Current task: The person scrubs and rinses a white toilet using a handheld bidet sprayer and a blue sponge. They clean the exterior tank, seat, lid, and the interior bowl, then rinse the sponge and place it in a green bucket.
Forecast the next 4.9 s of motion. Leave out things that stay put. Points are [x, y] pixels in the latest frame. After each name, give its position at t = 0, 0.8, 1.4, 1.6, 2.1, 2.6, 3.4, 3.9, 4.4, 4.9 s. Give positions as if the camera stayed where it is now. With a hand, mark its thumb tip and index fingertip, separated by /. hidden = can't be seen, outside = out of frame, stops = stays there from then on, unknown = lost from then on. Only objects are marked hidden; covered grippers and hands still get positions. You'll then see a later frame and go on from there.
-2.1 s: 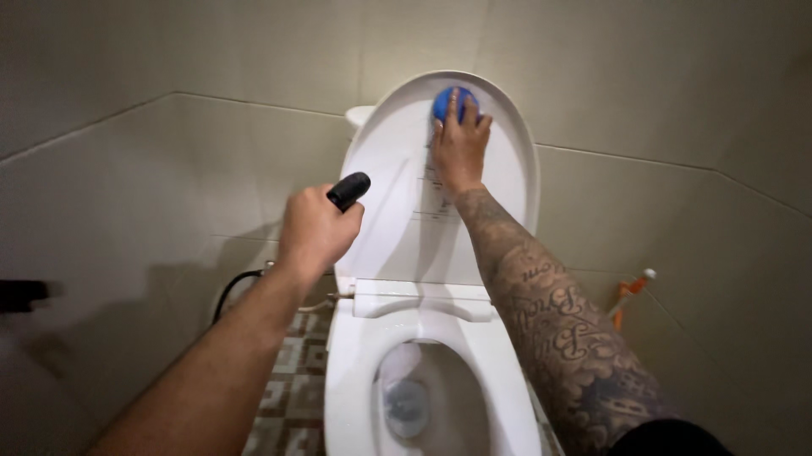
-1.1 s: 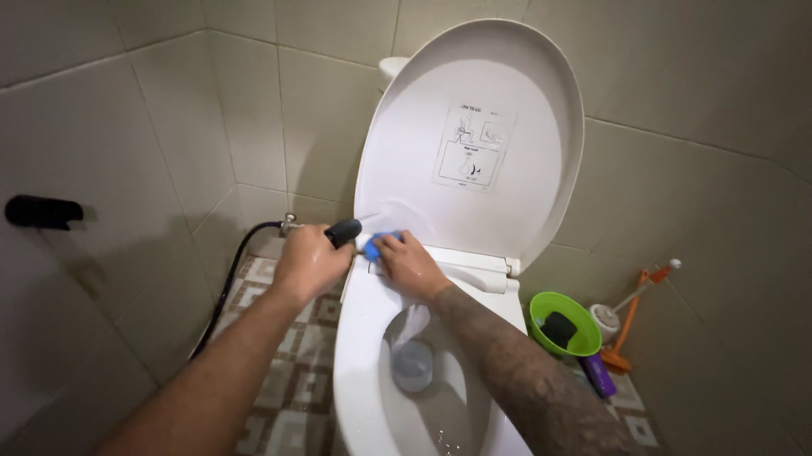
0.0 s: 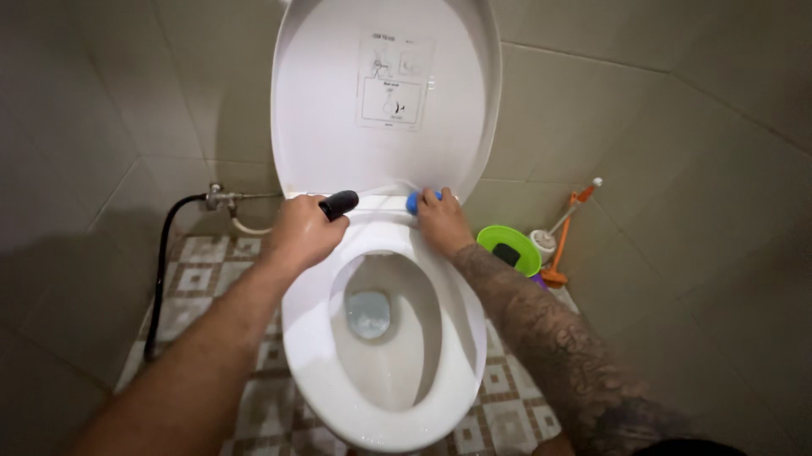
black handheld bidet sprayer: [336, 205] [426, 166] [373, 127] [326, 121] [270, 164] [266, 203] [208, 247] [234, 255] [341, 296] [361, 301]
blue sponge: [422, 201] [501, 181] [488, 51] [422, 13] [316, 166] [397, 207] [275, 239] [359, 249] [424, 311] [440, 349]
left hand: [340, 221]/[331, 218] [429, 179]/[415, 184] [383, 140]/[369, 153] [336, 133]/[326, 144] [280, 171]/[271, 183] [271, 215]/[266, 218] [216, 257]/[208, 264] [243, 259]/[237, 269] [348, 301]/[338, 307] [367, 311]/[358, 314]
right hand: [425, 217]/[422, 209] [499, 203]/[499, 188] [465, 67]/[491, 38] [405, 42]/[420, 3] [323, 180]/[305, 154] [394, 224]/[392, 201] [280, 253]/[272, 233] [354, 269]/[351, 243] [416, 326]/[422, 303] [428, 364]/[445, 338]

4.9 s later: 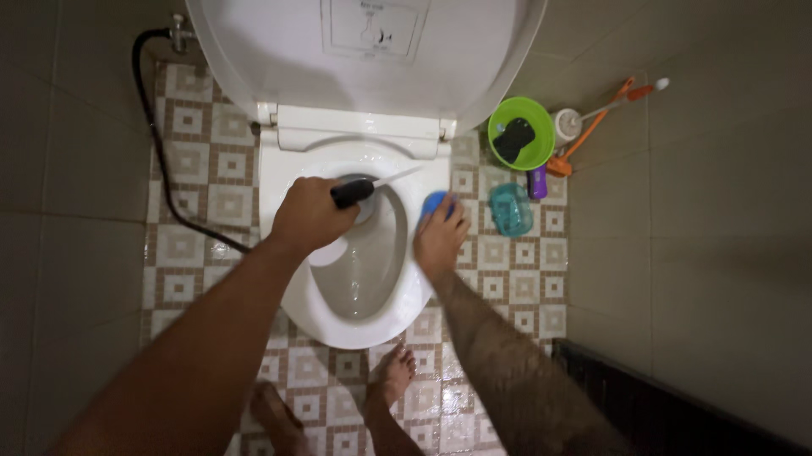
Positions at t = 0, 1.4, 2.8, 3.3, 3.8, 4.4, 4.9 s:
black handheld bidet sprayer: [350, 194] [288, 353] [302, 346] [298, 340] [291, 343] [280, 338] [213, 292]
blue sponge: [439, 206] [388, 331] [400, 327] [362, 296] [360, 320] [361, 337] [290, 181]
left hand: [355, 211]/[347, 204] [290, 368]/[292, 359] [294, 365]/[286, 362] [294, 360]/[283, 359] [287, 360]/[278, 358] [277, 361]/[275, 355] [226, 299]/[216, 309]
right hand: [424, 220]/[447, 196] [387, 348]/[390, 327] [393, 344]/[398, 318] [376, 307]/[371, 307] [377, 318]/[374, 319] [361, 357]/[346, 338] [289, 204]/[285, 177]

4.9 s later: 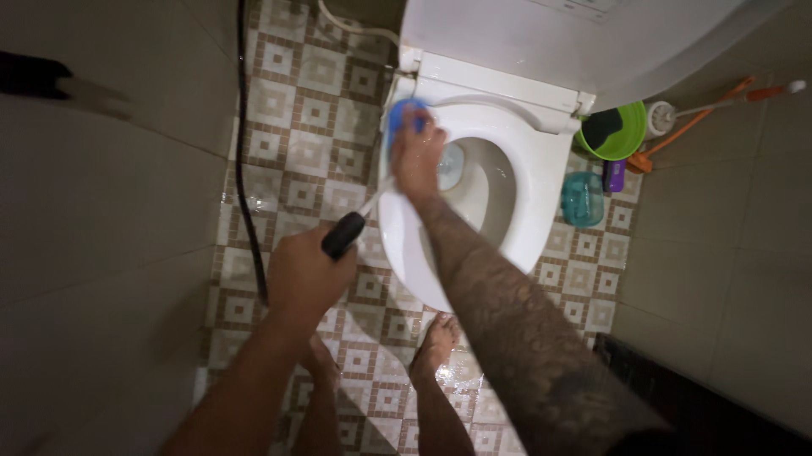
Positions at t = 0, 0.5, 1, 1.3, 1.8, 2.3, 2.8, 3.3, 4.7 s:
black handheld bidet sprayer: [341, 236] [359, 224] [384, 236] [378, 266] [341, 248] [348, 259] [361, 282] [345, 303] [374, 228]
blue sponge: [407, 119] [388, 159] [548, 219] [499, 270] [408, 147] [411, 272] [494, 323] [499, 316] [712, 265]
white toilet seat: [467, 205] [467, 205] [467, 205] [467, 205] [467, 205] [467, 205] [467, 205] [474, 223] [571, 187]
left hand: [355, 246]/[341, 252] [367, 232]/[354, 240] [392, 244]/[377, 247] [385, 277]/[371, 275] [357, 256]/[341, 267] [357, 267]/[348, 267] [373, 294]/[365, 297] [361, 313]/[349, 313] [392, 247]/[378, 241]
right hand: [400, 145]/[404, 114] [388, 184]/[389, 159] [534, 222]/[552, 203] [486, 282]/[501, 263] [409, 178]/[400, 140] [395, 288]/[408, 260] [509, 315]/[499, 307] [517, 304]/[501, 298] [743, 228]/[689, 218]

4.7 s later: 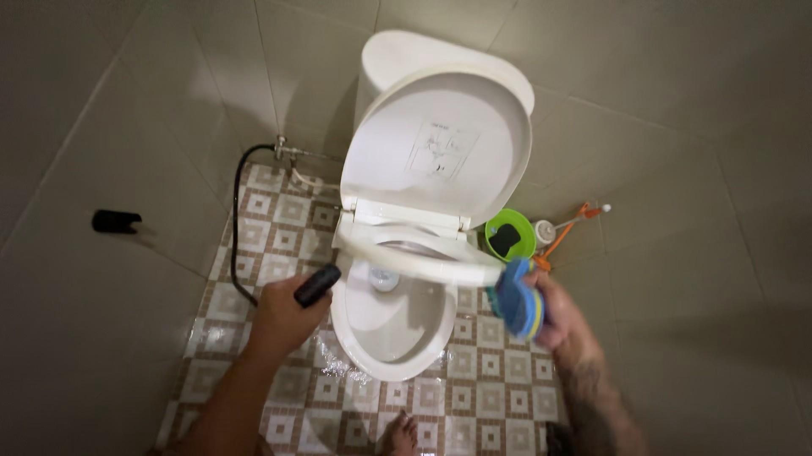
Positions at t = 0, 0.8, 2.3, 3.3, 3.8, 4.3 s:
black handheld bidet sprayer: [316, 286] [337, 152] [326, 91] [308, 87] [331, 97] [307, 126]
blue sponge: [519, 300] [500, 122] [436, 56] [399, 50] [469, 71] [398, 78]
white toilet seat: [419, 253] [437, 109] [426, 105] stops
left hand: [327, 295]/[319, 296] [346, 162]/[336, 164] [330, 94]/[321, 99] [320, 94]/[310, 102] [335, 105]/[322, 113] [313, 127]/[303, 138]
right hand: [521, 274]/[502, 276] [503, 110]/[503, 111] [427, 63]/[445, 39] [384, 66]/[398, 38] [457, 81]/[474, 61] [383, 94]/[395, 69]

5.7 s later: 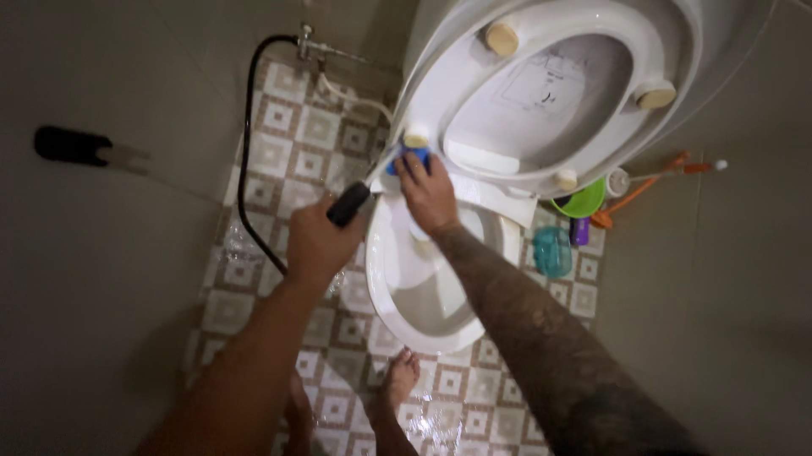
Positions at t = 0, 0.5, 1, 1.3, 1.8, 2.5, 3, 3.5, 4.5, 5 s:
black handheld bidet sprayer: [346, 205] [371, 232] [395, 251] [456, 241] [471, 252] [486, 237] [482, 241] [488, 238] [502, 208] [501, 202]
blue sponge: [410, 161] [505, 202] [493, 204] [487, 200] [511, 203] [567, 197] [556, 203] [548, 201] [597, 147] [598, 153]
left hand: [366, 219]/[347, 223] [377, 240]/[365, 241] [404, 261]/[390, 260] [458, 253]/[444, 254] [477, 261]/[462, 262] [492, 253]/[479, 247] [490, 258]/[476, 248] [496, 252]/[485, 247] [506, 221]/[486, 230] [508, 217]/[491, 218]
right hand: [415, 189]/[405, 167] [492, 213]/[499, 195] [504, 198]/[498, 190] [507, 197]/[503, 193] [508, 201]/[512, 198] [557, 209]/[582, 199] [542, 221]/[550, 204] [566, 189]/[572, 183] [564, 168]/[597, 144] [600, 157]/[628, 144]

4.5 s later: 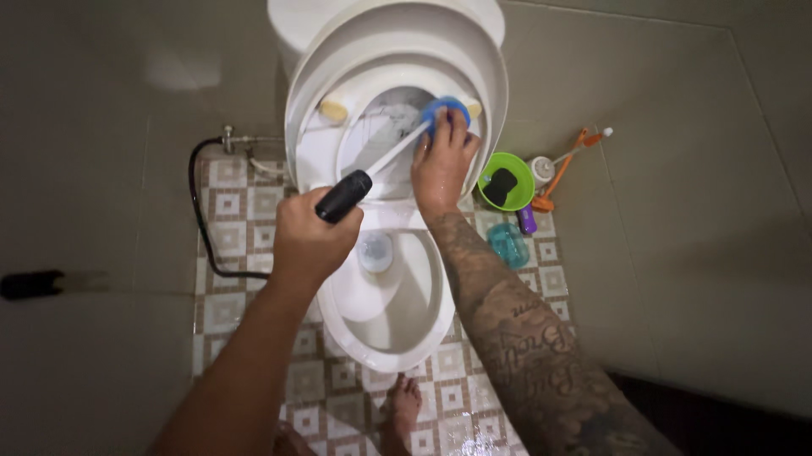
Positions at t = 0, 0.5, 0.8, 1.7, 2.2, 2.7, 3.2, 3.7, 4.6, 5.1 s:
black handheld bidet sprayer: [343, 198] [341, 193] [347, 203] [363, 221] [348, 220] [335, 209] [246, 205] [209, 216] [205, 316] [220, 323]
blue sponge: [445, 118] [457, 123] [460, 181] [428, 189] [441, 176] [457, 66] [384, 45] [306, 55] [298, 243] [369, 235]
left hand: [349, 209]/[337, 222] [351, 204]/[339, 210] [358, 210]/[346, 208] [370, 233]/[360, 229] [361, 228]/[354, 225] [342, 217]/[334, 223] [264, 206]/[258, 223] [228, 226]/[221, 240] [216, 322]/[212, 326] [227, 325]/[220, 330]
right hand: [428, 146]/[443, 115] [460, 126]/[479, 106] [462, 173]/[486, 161] [430, 180]/[430, 182] [456, 174]/[455, 170] [449, 80]/[476, 42] [398, 87]/[383, 37] [316, 107]/[287, 57] [302, 261]/[288, 236] [355, 246]/[355, 223]

